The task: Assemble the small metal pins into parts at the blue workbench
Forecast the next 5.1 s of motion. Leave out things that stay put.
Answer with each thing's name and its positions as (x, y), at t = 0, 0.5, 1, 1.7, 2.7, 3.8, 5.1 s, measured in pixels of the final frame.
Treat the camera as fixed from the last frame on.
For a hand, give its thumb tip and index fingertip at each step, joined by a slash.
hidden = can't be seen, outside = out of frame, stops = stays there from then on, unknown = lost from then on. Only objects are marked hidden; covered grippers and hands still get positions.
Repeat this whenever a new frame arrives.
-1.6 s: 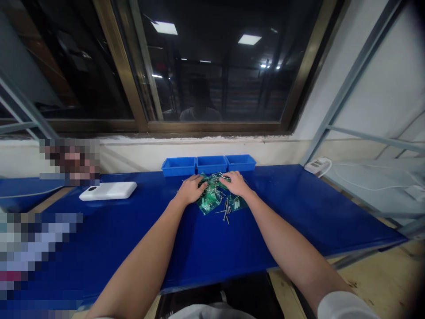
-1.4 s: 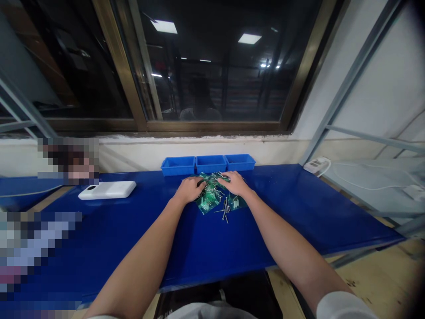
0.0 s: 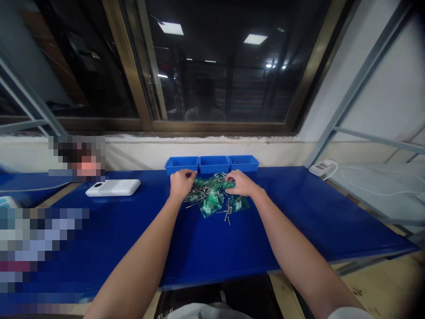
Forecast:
small green plastic parts bag: (227, 185) (228, 183) (215, 176) (215, 177) hidden hidden hidden
left hand: (196, 172)/(195, 175) (200, 175)/(200, 177) (213, 178)/(212, 173) (211, 177)/(210, 170) (178, 156)/(172, 153) (218, 178)/(209, 165) (212, 178)/(210, 165)
right hand: (227, 191)/(227, 184) (229, 184)/(227, 183) (218, 177)/(220, 174) (221, 175)/(219, 169) (230, 180)/(227, 179) (221, 169)/(224, 173) (220, 177)/(221, 170)

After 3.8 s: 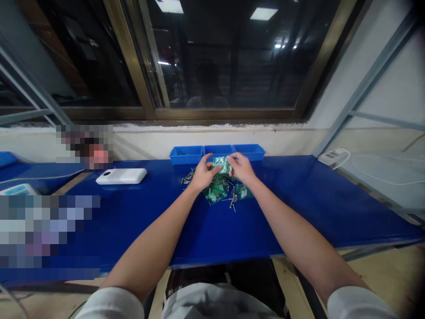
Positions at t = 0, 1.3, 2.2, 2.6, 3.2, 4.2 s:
small green plastic parts bag: (221, 165) (221, 164) (184, 147) hidden hidden hidden
small green plastic parts bag: hidden hidden hidden hidden (222, 174) (218, 163)
left hand: (223, 166)/(214, 154) (217, 166)/(215, 153) (180, 146)/(179, 144) (187, 152)/(186, 148) (213, 170)/(215, 169) (219, 168)/(215, 159)
right hand: (226, 156)/(229, 161) (225, 165)/(227, 158) (232, 167)/(230, 159) (235, 165)/(232, 165) (229, 180)/(231, 176) (224, 165)/(226, 161)

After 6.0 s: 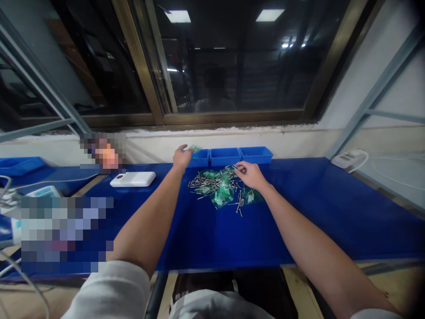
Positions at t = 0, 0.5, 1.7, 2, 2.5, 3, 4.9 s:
small green plastic parts bag: (222, 197) (222, 197) (225, 186) (230, 170) (230, 172) (228, 167) hidden
right hand: (237, 171)/(234, 167) (239, 171)/(236, 171) (224, 191)/(227, 179) (230, 173)/(232, 170) (237, 170)/(231, 168) (229, 170)/(230, 161) (282, 143)/(264, 145)

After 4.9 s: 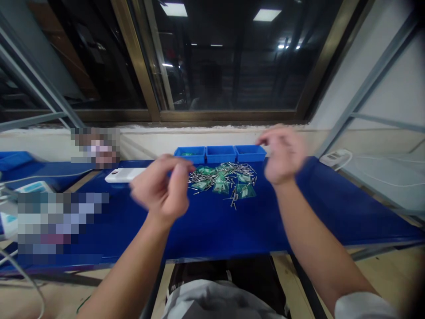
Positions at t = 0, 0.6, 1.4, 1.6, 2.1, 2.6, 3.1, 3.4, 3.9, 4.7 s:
small green plastic parts bag: (221, 186) (220, 184) (222, 170) (222, 169) (216, 163) (189, 154) hidden hidden hidden hidden
small green plastic parts bag: hidden hidden hidden hidden hidden (221, 178) (221, 178) (221, 178) (224, 177) (221, 168)
left hand: (184, 165)/(194, 167) (218, 171)/(219, 170) (218, 170)/(222, 168) (218, 169)/(221, 165) (213, 163)/(214, 159) (193, 158)/(188, 148) (209, 167)/(210, 163) (218, 173)/(221, 168) (220, 171)/(220, 174) (217, 168)/(217, 167)
right hand: (271, 141)/(256, 143) (219, 192)/(225, 183) (227, 168)/(226, 168) (225, 167)/(225, 166) (225, 165)/(226, 159) (226, 166)/(226, 162) (229, 168)/(226, 164) (223, 172)/(224, 172) (224, 170)/(225, 172) (224, 168)/(227, 169)

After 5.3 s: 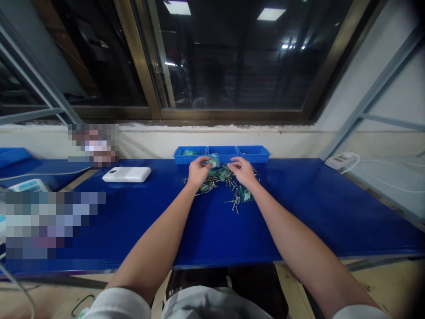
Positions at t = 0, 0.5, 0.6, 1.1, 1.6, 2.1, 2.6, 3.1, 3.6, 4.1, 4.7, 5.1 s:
small green plastic parts bag: (213, 161) (190, 151) hidden hidden hidden hidden hidden hidden hidden hidden hidden hidden
small green plastic parts bag: hidden hidden hidden (217, 173) (220, 169) (222, 167) (223, 170) (211, 165) (191, 154) hidden hidden hidden
left hand: (212, 163)/(210, 159) (200, 159)/(195, 152) (203, 161)/(201, 156) (217, 178)/(214, 167) (217, 167)/(218, 166) (221, 168)/(217, 164) (220, 168)/(218, 164) (207, 162)/(207, 159) (197, 158)/(193, 151) (210, 170)/(209, 164) (217, 167)/(215, 160) (220, 168)/(217, 164)
right hand: (228, 165)/(230, 161) (229, 168)/(227, 166) (230, 168)/(227, 167) (227, 173)/(226, 168) (223, 172)/(221, 165) (226, 167)/(225, 164) (227, 167)/(226, 165) (226, 167)/(226, 169) (233, 163)/(231, 167) (234, 170)/(238, 166) (227, 168)/(229, 164) (226, 167)/(226, 168)

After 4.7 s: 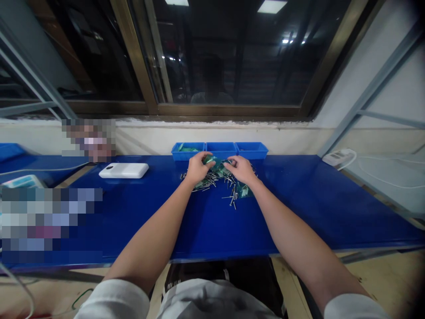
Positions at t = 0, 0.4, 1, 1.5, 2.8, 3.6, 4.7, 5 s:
small green plastic parts bag: hidden hidden hidden hidden (225, 169) (220, 161) (190, 149) (188, 149)
left hand: (215, 164)/(213, 156) (217, 164)/(215, 161) (216, 165)/(215, 165) (206, 156)/(206, 154) (219, 167)/(219, 167) (216, 166)/(217, 167) (197, 153)/(190, 142) (199, 157)/(199, 152)
right hand: (225, 164)/(226, 160) (223, 163)/(224, 164) (223, 166)/(223, 159) (226, 159)/(225, 163) (230, 166)/(234, 164) (224, 167)/(222, 156) (228, 158)/(229, 165) (238, 155)/(235, 161)

